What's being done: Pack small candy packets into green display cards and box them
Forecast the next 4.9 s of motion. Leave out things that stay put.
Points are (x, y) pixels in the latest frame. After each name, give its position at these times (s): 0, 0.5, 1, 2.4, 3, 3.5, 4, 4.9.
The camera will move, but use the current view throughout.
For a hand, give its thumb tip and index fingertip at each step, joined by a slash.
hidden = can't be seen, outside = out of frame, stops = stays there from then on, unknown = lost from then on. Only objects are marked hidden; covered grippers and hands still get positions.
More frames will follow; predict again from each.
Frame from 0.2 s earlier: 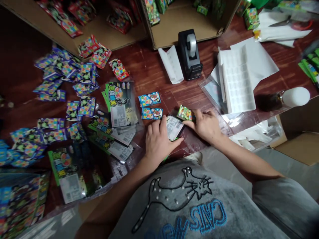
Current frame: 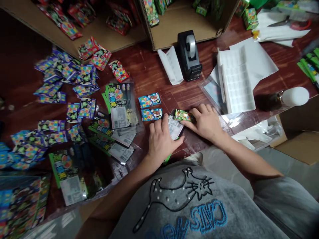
green display card: (172, 133) (175, 134) (173, 137) (167, 145) (167, 136) (167, 136) (167, 136) (170, 140)
green candy packet: (183, 116) (173, 97) (174, 113) hidden hidden hidden hidden hidden
folded white sticker sheet: (170, 65) (170, 65) (170, 65) (170, 65) (170, 65) (170, 65) (166, 64) (181, 104)
left hand: (182, 136)/(167, 114) (174, 122)/(172, 117) (172, 132)/(161, 116) (165, 128)/(164, 125) (168, 118)/(171, 117) (168, 119)/(170, 119) (171, 116)/(175, 118) (173, 97)/(170, 89)
right hand: (181, 125)/(191, 117) (180, 101)/(175, 87) (173, 117)/(170, 109) (178, 121)/(177, 127) (168, 85)/(173, 85) (176, 118)/(172, 119) (169, 75)/(176, 79) (194, 101)/(196, 86)

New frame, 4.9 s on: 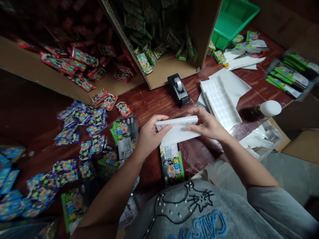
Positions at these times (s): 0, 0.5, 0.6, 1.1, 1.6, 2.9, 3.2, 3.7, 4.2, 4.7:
green display card: (172, 163) (172, 163) (172, 163) (172, 163) (172, 163) (171, 175) (166, 171) (172, 173) (167, 181) (161, 185)
folded white sticker sheet: (178, 130) (181, 135) (181, 137) (187, 132) (173, 123) stops
left hand: (171, 127)/(168, 120) (173, 125)/(171, 126) (174, 124)/(172, 127) (182, 120)/(180, 122) (165, 141)/(167, 141) (171, 153)/(170, 150) (161, 149)/(154, 144) (168, 169)/(162, 157) (157, 158)/(157, 159) (155, 162)/(154, 160)
right hand: (187, 128)/(188, 115) (188, 124)/(190, 124) (191, 123)/(192, 127) (198, 119)/(199, 120) (189, 135)/(186, 119) (176, 150)/(173, 129) (182, 150)/(191, 124) (181, 153)/(183, 128) (174, 159)/(181, 136) (164, 161)/(171, 130)

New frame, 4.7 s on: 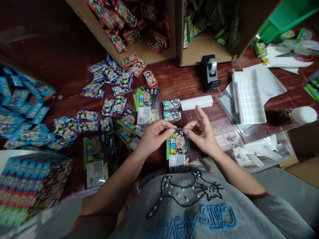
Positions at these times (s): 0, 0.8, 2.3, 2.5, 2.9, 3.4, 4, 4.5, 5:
green display card: (178, 150) (178, 150) (108, 164) (110, 164) hidden hidden hidden hidden hidden
stack of filled display cards: (99, 159) (99, 159) (88, 167) (95, 164) (99, 164) (87, 162) (100, 166) (2, 177) outside
left hand: (175, 130)/(173, 129) (174, 135)/(174, 132) (126, 181)/(105, 180) (125, 175)/(106, 174) (106, 189)/(90, 183) (64, 184)/(48, 186) (81, 186)/(64, 176) outside unknown
right hand: (185, 130)/(197, 105) (190, 127)/(189, 121) (83, 141)/(100, 134) (77, 144)/(100, 135) (76, 145)/(84, 136) (51, 139)/(64, 142) (65, 136)/(66, 137) (98, 139)/(94, 131) (140, 135)/(140, 116)

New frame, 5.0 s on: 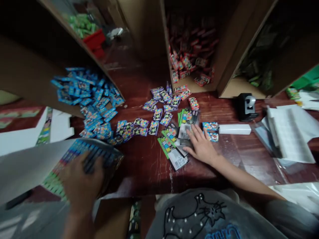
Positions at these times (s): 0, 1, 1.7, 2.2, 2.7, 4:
stack of filled display cards: (73, 157) (67, 162) (67, 162) (67, 162) (67, 162) hidden
bunch of empty green display cards: (172, 147) (183, 143) (179, 157) (168, 147) (169, 143) (177, 140)
right hand: (183, 146)/(186, 130) (194, 137)/(193, 132) (179, 149)/(181, 152) (165, 142)/(170, 138) (174, 146)/(176, 146) (182, 113)/(182, 110)

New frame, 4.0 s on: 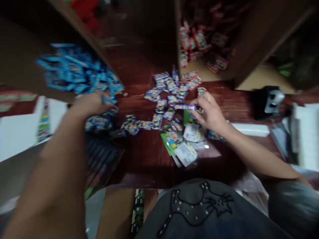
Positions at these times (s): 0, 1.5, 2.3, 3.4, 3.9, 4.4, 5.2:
blue candy packet: (107, 101) (223, 157) stops
purple candy packet: (185, 107) (235, 150) (228, 157) stops
red candy packet: hidden (204, 80) (199, 73) (273, 148) (270, 159) (263, 162) hidden
green candy packet: hidden hidden hidden hidden (274, 169) (273, 165) (259, 156)
left hand: (121, 103)/(108, 99) (224, 170)/(227, 141) (199, 84)/(195, 74) (260, 145)/(257, 136) (250, 166)/(271, 143) (251, 165)/(258, 146) (200, 170)/(206, 150)
right hand: (190, 110)/(190, 106) (236, 157)/(240, 153) (237, 70)/(241, 53) unknown

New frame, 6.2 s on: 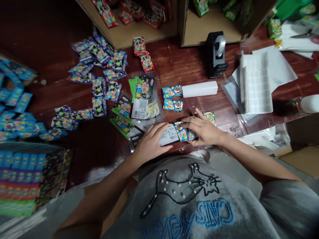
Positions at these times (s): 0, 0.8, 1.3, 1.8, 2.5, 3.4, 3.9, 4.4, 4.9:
green display card: (163, 136) hidden hidden hidden (171, 129) (179, 126) (174, 124) (184, 145) (176, 140)
blue candy packet: (181, 131) (188, 128) hidden hidden hidden hidden hidden hidden hidden
purple candy packet: (191, 133) (189, 128) hidden hidden hidden hidden hidden hidden hidden
red candy packet: hidden hidden hidden hidden (191, 118) (196, 122) (187, 119) (190, 116) hidden
green candy packet: (209, 118) (209, 118) (209, 118) (209, 118) (209, 118) (203, 117) (201, 106) (211, 102) (176, 112)
right hand: (187, 141)/(180, 127) (198, 135)/(189, 121) (203, 125)/(195, 116) (188, 146)/(186, 125) (192, 130)/(187, 111) (205, 129)/(195, 110) (199, 120)/(204, 95) (213, 96)/(211, 81) (175, 113)/(163, 106)

